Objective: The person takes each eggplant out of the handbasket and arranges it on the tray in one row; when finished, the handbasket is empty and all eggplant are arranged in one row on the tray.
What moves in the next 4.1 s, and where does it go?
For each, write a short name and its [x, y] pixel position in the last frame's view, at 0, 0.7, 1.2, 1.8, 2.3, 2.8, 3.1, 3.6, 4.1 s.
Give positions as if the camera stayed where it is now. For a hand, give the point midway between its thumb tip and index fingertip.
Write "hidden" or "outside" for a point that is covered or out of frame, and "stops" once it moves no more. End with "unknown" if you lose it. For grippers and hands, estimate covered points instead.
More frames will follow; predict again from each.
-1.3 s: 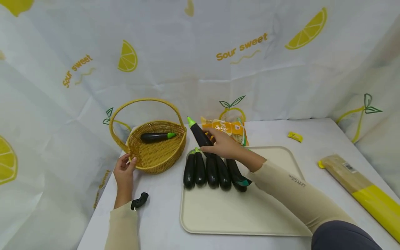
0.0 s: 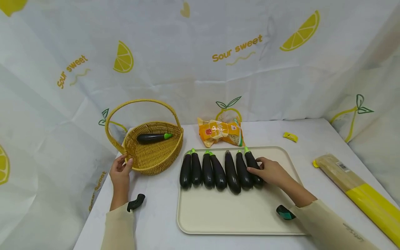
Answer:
dark eggplant with green stem: [253, 168] [263, 169] [256, 161] stops
dark eggplant with green stem: [153, 138] [153, 138] [153, 138] [151, 138] [153, 142] [148, 138] [151, 135] [156, 135] [192, 138]
right hand: [258, 165] [252, 151] [195, 144] [156, 132] [162, 139] [152, 132] [149, 125] [155, 125] [191, 123]

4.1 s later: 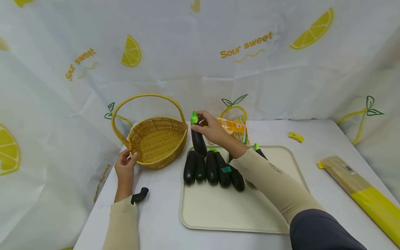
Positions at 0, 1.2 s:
dark eggplant with green stem: [198, 136] [277, 157]
right hand: [197, 120] [282, 137]

